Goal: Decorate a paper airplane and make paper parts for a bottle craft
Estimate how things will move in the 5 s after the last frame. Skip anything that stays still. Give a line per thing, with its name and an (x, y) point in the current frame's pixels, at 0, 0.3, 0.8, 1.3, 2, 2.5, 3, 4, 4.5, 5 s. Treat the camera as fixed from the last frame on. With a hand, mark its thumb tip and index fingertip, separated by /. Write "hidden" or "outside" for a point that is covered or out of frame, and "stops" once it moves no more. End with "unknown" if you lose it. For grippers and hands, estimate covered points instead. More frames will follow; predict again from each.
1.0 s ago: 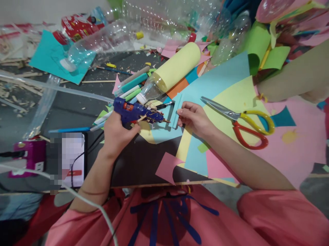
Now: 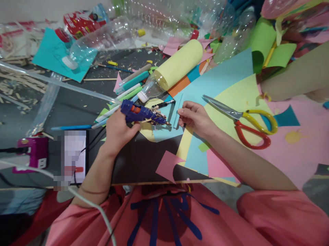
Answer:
blue hot glue gun: (139, 113) (138, 113) (137, 112) (136, 110) (132, 108) (128, 106) (127, 105) (77, 92) stops
light blue rolled paper tube: (179, 111) (179, 111) (176, 114) (173, 118) (171, 121) (171, 122) (170, 124) (171, 122) (173, 114) (173, 117)
left hand: (135, 121)/(131, 117) (135, 121)/(131, 117) (134, 120)/(130, 116) (132, 119)/(129, 115) (131, 118)/(128, 111) (129, 116)/(125, 110) (128, 115)/(124, 108) (90, 95)/(76, 86) (176, 129)/(165, 106) (170, 131)/(165, 108)
right hand: (175, 110)/(184, 113) (175, 111)/(184, 114) (171, 117)/(181, 116) (170, 123)/(177, 119) (168, 129)/(176, 123) (167, 132)/(175, 125) (167, 133)/(176, 125) (167, 127)/(176, 122) (172, 115)/(178, 116) (170, 120)/(173, 119)

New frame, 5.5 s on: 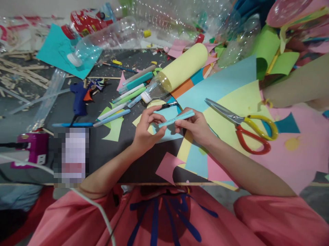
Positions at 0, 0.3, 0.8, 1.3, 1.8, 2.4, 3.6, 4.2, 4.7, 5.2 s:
light blue rolled paper tube: (176, 119) (177, 119) (177, 120) (178, 121) (179, 120) (177, 120) (169, 123) (171, 123) (172, 121) (173, 119)
left hand: (167, 127)/(160, 108) (168, 127)/(163, 110) (169, 129)/(165, 111) (169, 129)/(167, 116) (167, 126)/(163, 127) (170, 128)/(160, 124) (164, 125)/(164, 127) (167, 124)/(165, 126) (166, 123)/(162, 125) (164, 123)/(165, 121)
right hand: (174, 122)/(181, 122) (174, 122)/(181, 124) (173, 122)/(182, 124) (173, 126)/(174, 123) (174, 124)/(176, 122) (174, 124)/(174, 121) (173, 123)/(175, 120) (173, 125)/(172, 121) (176, 121)/(174, 120) (177, 120)/(175, 116)

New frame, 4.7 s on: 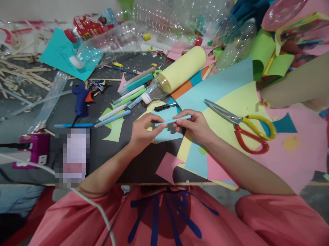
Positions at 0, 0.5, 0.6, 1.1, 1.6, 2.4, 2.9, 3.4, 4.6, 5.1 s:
light blue rolled paper tube: (172, 121) (173, 119) (173, 118) (169, 116) (165, 125) (157, 113) hidden hidden (161, 114) (161, 114)
small light blue paper rectangle: (168, 129) (168, 129) (168, 129) (168, 129) (168, 129) (164, 125) (164, 134) (169, 135) stops
left hand: (166, 124)/(162, 125) (164, 123)/(165, 121) (164, 122)/(163, 121) (162, 120)/(153, 121) (147, 109)/(144, 114) (154, 115)/(155, 115) (158, 118)/(163, 117) (168, 123)/(165, 119) (161, 123)/(170, 122) (170, 125)/(169, 122)
right hand: (175, 122)/(174, 120) (177, 120)/(175, 117) (179, 118)/(176, 116) (184, 110)/(185, 112) (176, 117)/(179, 120) (166, 139)/(159, 119) (170, 132)/(170, 136) (172, 122)/(172, 120) (173, 120)/(172, 120) (170, 124)/(168, 123)

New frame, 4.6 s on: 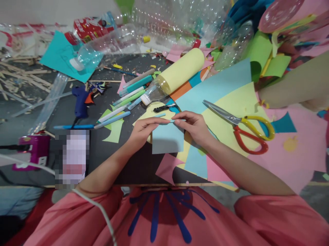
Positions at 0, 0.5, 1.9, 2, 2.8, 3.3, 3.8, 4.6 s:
left hand: (160, 124)/(169, 123) (169, 125)/(168, 123) (165, 122)/(162, 122) (164, 121)/(161, 121) (168, 126)/(167, 125) (166, 122)/(163, 121) (168, 125)/(166, 123) (163, 128)/(163, 129)
right hand: (173, 121)/(171, 121) (169, 125)/(168, 124) (172, 123)/(171, 123) (173, 121)/(173, 122) (169, 126)/(168, 128) (172, 123)/(170, 122) (170, 125)/(169, 125) (168, 130)/(164, 129)

